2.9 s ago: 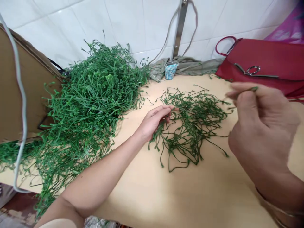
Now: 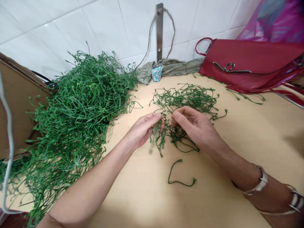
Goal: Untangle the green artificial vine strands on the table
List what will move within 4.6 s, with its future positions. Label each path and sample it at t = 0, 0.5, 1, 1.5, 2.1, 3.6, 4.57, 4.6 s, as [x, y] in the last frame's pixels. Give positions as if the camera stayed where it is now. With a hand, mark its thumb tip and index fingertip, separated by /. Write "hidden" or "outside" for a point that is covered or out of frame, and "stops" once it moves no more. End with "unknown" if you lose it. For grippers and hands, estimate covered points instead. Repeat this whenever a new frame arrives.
tangled bunch of green vine strands: [169, 133] [168, 134] [170, 135] [165, 135] [169, 134] [173, 138] [170, 134] [170, 135]
left hand: [163, 115]/[161, 119] [166, 119]/[161, 120] [167, 120]/[161, 120] [159, 112]/[157, 115] [160, 116]/[159, 112] [173, 124]/[164, 120] [168, 117]/[163, 118] [168, 117]/[163, 118]
right hand: [170, 113]/[175, 121] [167, 118]/[170, 125] [164, 120]/[170, 126] [166, 124]/[169, 132] [186, 103]/[185, 102] [173, 125]/[176, 129] [167, 123]/[166, 127] [167, 123]/[167, 127]

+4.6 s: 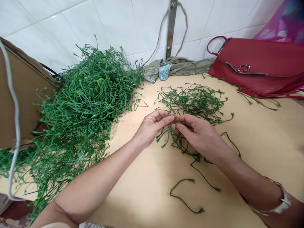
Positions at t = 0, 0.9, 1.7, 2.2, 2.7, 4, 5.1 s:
tangled bunch of green vine strands: [177, 136] [161, 131] [169, 136] [169, 137] [173, 139] [168, 142] [171, 146]
left hand: [177, 118]/[170, 118] [161, 107]/[160, 112] [169, 108]/[167, 117] [170, 112]/[169, 114] [165, 107]/[165, 112] [156, 107]/[156, 111] [157, 101]/[164, 107]
right hand: [174, 123]/[173, 128] [165, 135]/[166, 146] [167, 128]/[177, 138] [168, 122]/[170, 129] [169, 124]/[170, 135] [168, 127]/[167, 135] [167, 131]/[162, 139]

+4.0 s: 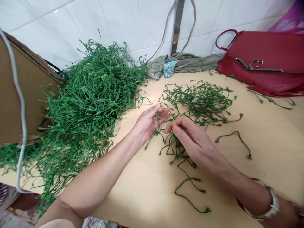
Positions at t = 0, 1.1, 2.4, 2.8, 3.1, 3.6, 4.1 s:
tangled bunch of green vine strands: [173, 141] [176, 144] [177, 124] [178, 129] [177, 126] [176, 130] [178, 133]
left hand: [161, 105]/[161, 108] [163, 98]/[170, 104] [174, 108]/[173, 110] [182, 110]/[174, 114] [181, 110]/[173, 113] [179, 117]/[177, 118] [184, 118]/[179, 122]
right hand: [175, 125]/[173, 133] [174, 130]/[168, 137] [198, 112]/[202, 119] [174, 125]/[173, 120] [208, 105]/[201, 109] [181, 117]/[184, 118] [187, 119]/[185, 118]

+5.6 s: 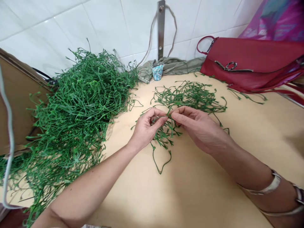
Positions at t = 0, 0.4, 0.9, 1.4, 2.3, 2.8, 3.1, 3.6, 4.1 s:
tangled bunch of green vine strands: [165, 130] [165, 131] [167, 139] [164, 132] [167, 136] [168, 136] [163, 134] [163, 129] [159, 124]
left hand: [170, 118]/[166, 118] [170, 118]/[166, 120] [176, 124]/[169, 129] [168, 114]/[163, 119] [175, 121]/[168, 126] [177, 118]/[167, 126] [167, 115]/[160, 121] [162, 107]/[157, 113] [153, 105]/[144, 104]
right hand: [170, 115]/[175, 118] [174, 117]/[180, 115] [193, 110]/[191, 108] [190, 107]/[182, 105] [177, 121]/[177, 122] [175, 117]/[179, 117] [208, 96]/[206, 93] [206, 97]/[201, 95] [197, 108]/[200, 106]

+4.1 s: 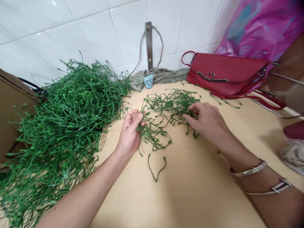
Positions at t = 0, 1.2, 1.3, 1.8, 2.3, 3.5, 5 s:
tangled bunch of green vine strands: [151, 131] [158, 134] [159, 134] [158, 135] [158, 134] [159, 141] [155, 133]
left hand: [145, 113]/[137, 112] [157, 123]/[159, 126] [159, 124]/[160, 127] [158, 126]/[157, 128] [156, 128]/[157, 129] [163, 131]/[160, 133] [157, 121]/[153, 117]
right hand: [186, 114]/[188, 112] [165, 122]/[164, 120] [165, 121]/[164, 121] [164, 123]/[166, 123] [165, 126]/[164, 129] [200, 105]/[201, 104] [167, 120]/[165, 124]

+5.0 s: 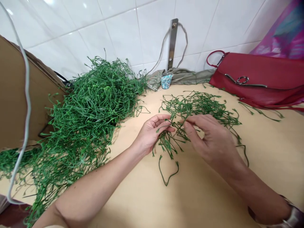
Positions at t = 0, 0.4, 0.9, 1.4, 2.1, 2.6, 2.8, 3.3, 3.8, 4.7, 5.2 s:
tangled bunch of green vine strands: [170, 136] [173, 137] [173, 140] [174, 144] [172, 136] [173, 141] [174, 140] [184, 151] [163, 135] [175, 135] [176, 140]
left hand: [174, 123]/[170, 118] [179, 128]/[174, 123] [180, 128]/[176, 125] [183, 126]/[175, 128] [177, 124]/[168, 122] [182, 128]/[176, 126] [173, 118]/[168, 121] [177, 122]/[169, 126] [159, 109]/[156, 113] [176, 130]/[172, 134] [178, 129]/[174, 136]
right hand: [186, 124]/[183, 127] [176, 130]/[178, 132] [182, 128]/[185, 132] [210, 111]/[211, 115] [175, 128]/[176, 123] [173, 129]/[174, 135] [176, 129]/[171, 137] [182, 140]/[181, 152] [210, 110]/[207, 100] [176, 130]/[178, 132] [176, 130]/[180, 130]

